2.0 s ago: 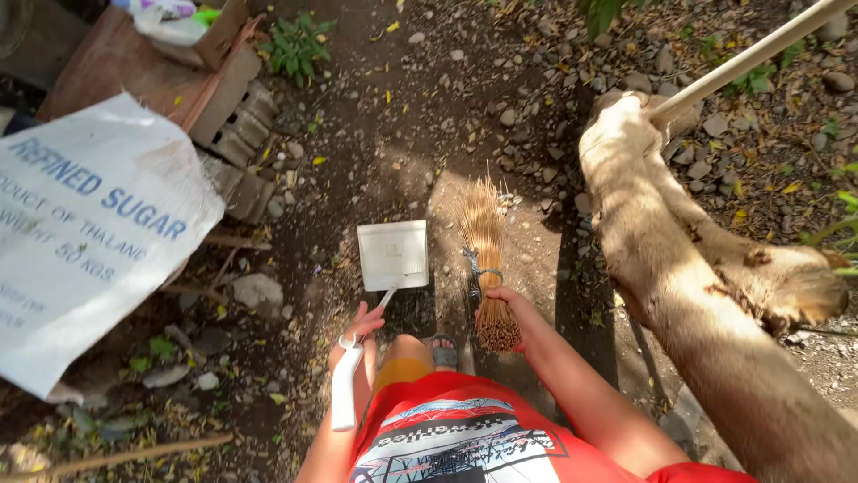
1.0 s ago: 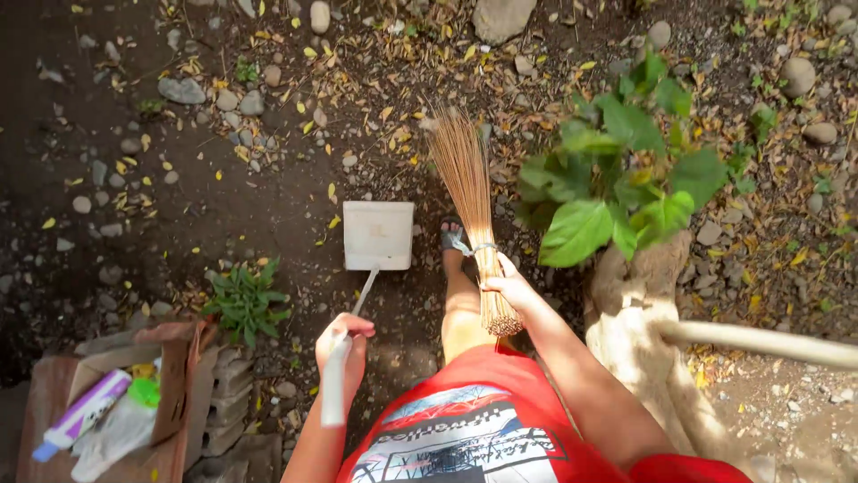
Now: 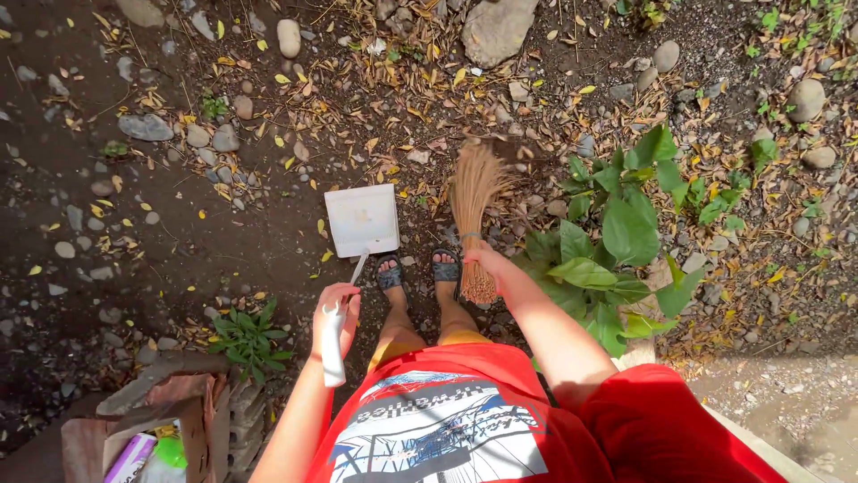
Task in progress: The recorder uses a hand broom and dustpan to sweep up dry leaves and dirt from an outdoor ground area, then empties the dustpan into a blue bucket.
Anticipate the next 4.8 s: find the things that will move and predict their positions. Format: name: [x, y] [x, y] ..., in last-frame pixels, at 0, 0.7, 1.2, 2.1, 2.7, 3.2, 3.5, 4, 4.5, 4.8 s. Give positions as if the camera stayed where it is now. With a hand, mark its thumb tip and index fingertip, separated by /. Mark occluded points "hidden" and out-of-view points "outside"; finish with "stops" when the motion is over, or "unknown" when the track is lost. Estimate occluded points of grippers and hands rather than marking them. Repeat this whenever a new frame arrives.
white long-handled dustpan: [363, 225] [365, 246] [348, 266] [296, 319] [243, 325] [209, 327] [234, 303] [312, 223] [362, 170] [385, 149]
stick hand broom: [473, 219] [467, 255] [483, 275] [403, 285] [366, 280] [325, 259] [381, 243] [438, 192] [386, 129] [484, 105]
left hand: [357, 298]/[355, 291] [329, 338]/[334, 342] [307, 354]/[309, 355] [239, 397]/[241, 404] [209, 414]/[209, 420] [187, 426]/[186, 431] [201, 397]/[206, 402] [287, 306]/[284, 317] [358, 248]/[355, 262] [358, 234]/[361, 249]
right hand: [468, 259]/[472, 242] [470, 298]/[457, 278] [469, 307]/[470, 298] [406, 336]/[416, 311] [375, 318]/[373, 318] [339, 278]/[331, 287] [358, 256]/[355, 261] [424, 233]/[434, 217] [405, 152]/[402, 166] [467, 151]/[469, 144]

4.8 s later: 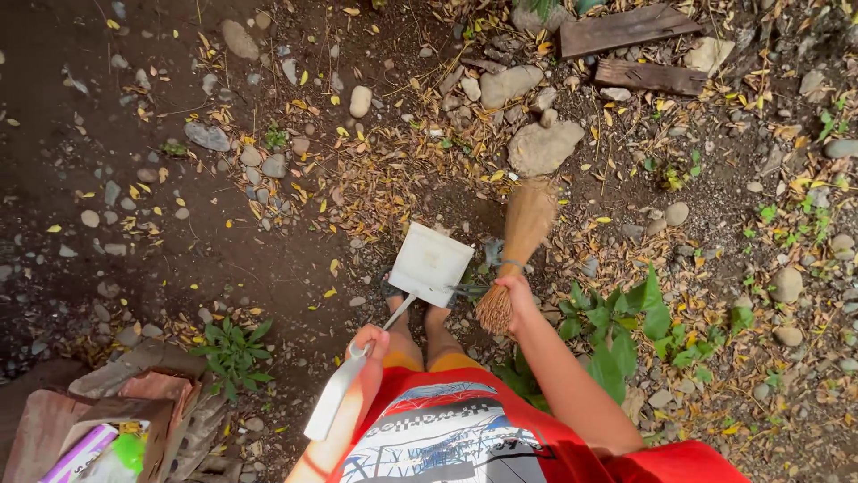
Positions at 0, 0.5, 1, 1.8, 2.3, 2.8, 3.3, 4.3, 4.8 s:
white long-handled dustpan: [429, 267] [413, 249] [408, 242] [431, 238] [415, 224] [407, 209] [382, 198] [360, 189] [348, 199]
stick hand broom: [519, 246] [460, 223] [523, 233] [495, 210] [517, 179] [472, 176] [417, 164] [428, 149] [427, 203]
left hand: [386, 335]/[384, 349] [376, 322]/[371, 334] [368, 326]/[364, 337] [388, 315]/[383, 328] [383, 312]/[379, 324] [374, 304]/[371, 315] [349, 284]/[346, 294] [331, 276]/[325, 288] [315, 277]/[313, 290]
right hand: [495, 279]/[497, 270] [470, 257]/[460, 261] [491, 271]/[498, 268] [493, 260]/[503, 239] [509, 230]/[520, 206] [492, 234]/[498, 206] [444, 215]/[452, 192] [453, 195]/[458, 171] [449, 257]/[457, 238]

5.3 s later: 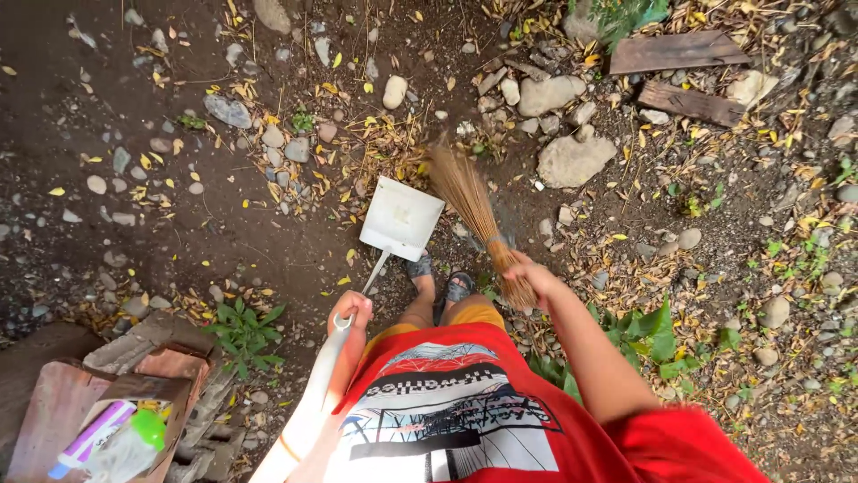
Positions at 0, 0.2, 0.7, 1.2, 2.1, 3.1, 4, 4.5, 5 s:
white long-handled dustpan: [399, 223] [400, 221] [403, 229] [400, 233] [400, 222] [420, 166] [499, 36] [478, 53] [445, 39]
stick hand broom: [477, 219] [515, 208] [462, 218] [463, 215] [473, 199] [492, 136] [597, 25] [565, 28] outside
left hand: [369, 303]/[365, 314] [371, 305]/[364, 317] [373, 311]/[364, 322] [364, 313]/[358, 325] [367, 302]/[363, 315] [386, 269]/[383, 281] [503, 157]/[506, 170] [492, 164]/[496, 178] [455, 148]/[456, 165]
right hand: [509, 278]/[511, 253] [518, 267]/[524, 240] [487, 278]/[488, 243] [475, 264]/[485, 239] [483, 248]/[491, 223] [506, 174]/[501, 158] [604, 63]/[594, 75] [575, 71]/[575, 86] [563, 21]/[558, 20]

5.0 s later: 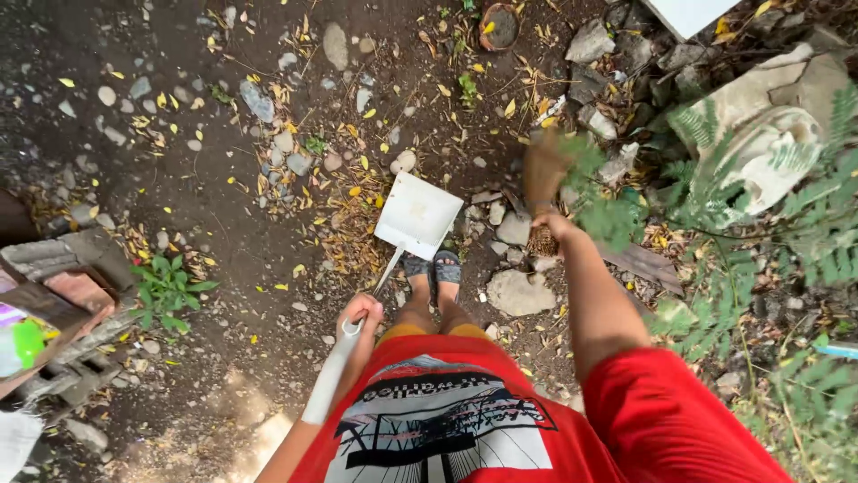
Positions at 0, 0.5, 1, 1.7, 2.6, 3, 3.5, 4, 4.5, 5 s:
white long-handled dustpan: [417, 219] [422, 184] [437, 156] [455, 149] [455, 142] [451, 144] [397, 177] [379, 123] [355, 71] [345, 46]
stick hand broom: [542, 192] [576, 165] [591, 140] [558, 116] [599, 122] [549, 122] [454, 145] [457, 87] [455, 27] [431, 2]
left hand: [380, 305]/[374, 318] [379, 270]/[376, 281] [415, 242]/[412, 255] [446, 242]/[446, 255] [449, 233]/[448, 246] [443, 241]/[444, 252] [425, 271]/[426, 280] [384, 220]/[387, 232] [363, 172]/[362, 184] [371, 143]/[371, 153]
right hand: [533, 223]/[535, 213] [565, 199]/[571, 188] [595, 175]/[597, 161] [587, 145]/[576, 141] [604, 153]/[611, 139] [576, 166]/[572, 149] [492, 167]/[479, 163] [483, 111]/[482, 115] [471, 43]/[482, 55] [447, 26]/[456, 31]

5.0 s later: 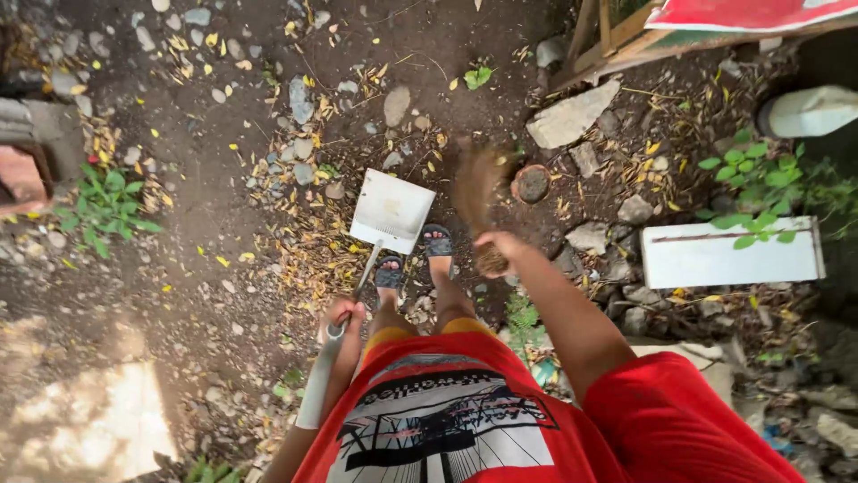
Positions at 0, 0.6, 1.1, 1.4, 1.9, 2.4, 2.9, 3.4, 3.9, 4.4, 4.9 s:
white long-handled dustpan: [390, 215] [370, 218] [335, 242] [312, 273] [281, 325] [232, 386] [226, 387] [156, 372] [46, 376] [45, 399] [35, 392]
stick hand broom: [479, 208] [460, 217] [425, 192] [443, 185] [379, 250] [398, 268] [396, 308] [323, 345] [197, 327] [99, 333] [123, 339]
left hand: [362, 307]/[357, 316] [363, 311]/[361, 321] [348, 349]/[351, 359] [341, 376]/[348, 384] [306, 417]/[312, 426] outside [215, 477]/[221, 481] [150, 454]/[156, 462] [42, 463]/[48, 469] outside [44, 473]/[44, 478]
right hand: [477, 242]/[485, 234] [487, 254]/[488, 233] [434, 233]/[440, 217] [469, 228]/[466, 199] [404, 288]/[403, 262] [397, 311]/[407, 295] [403, 357]/[416, 323] [334, 395]/[343, 364] [201, 366]/[219, 347] [99, 333]/[105, 336] [128, 344]/[130, 349]

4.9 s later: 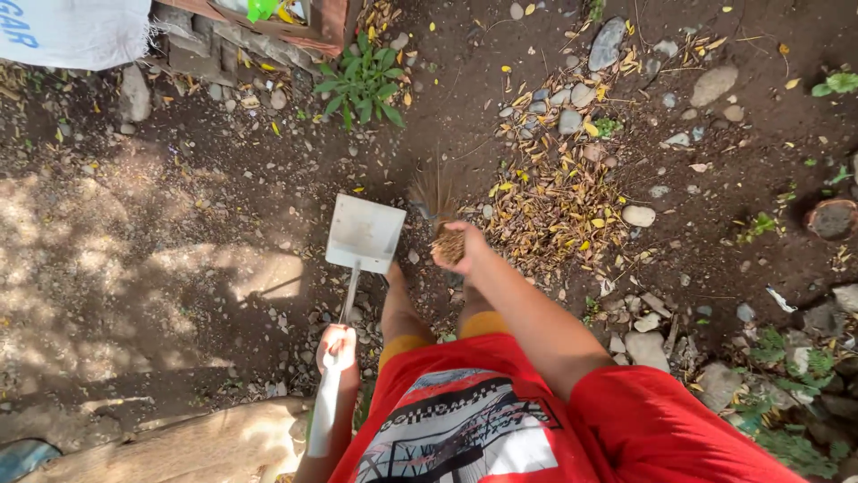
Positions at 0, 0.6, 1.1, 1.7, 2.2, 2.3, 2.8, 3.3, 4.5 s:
white long-handled dustpan: [363, 237] [249, 150] [225, 123] [251, 172] [295, 161] [301, 141] [329, 68] [383, 22] outside
stick hand broom: [442, 217] [366, 239] [363, 228] [439, 200] [350, 100] [371, 96] [369, 57] [350, 1] outside
left hand: [350, 330]/[348, 336] [233, 267]/[239, 270] [209, 256]/[218, 261] [222, 262]/[230, 273] [247, 235]/[247, 248] [251, 223]/[248, 238] [272, 145]/[272, 159] [285, 89]/[279, 100] outside
right hand: [449, 225]/[441, 231] [379, 259]/[371, 253] [343, 255]/[347, 249] [425, 220]/[432, 221] [361, 123]/[358, 129] [371, 109]/[371, 116] [360, 80]/[360, 91] [353, 16]/[349, 24] outside

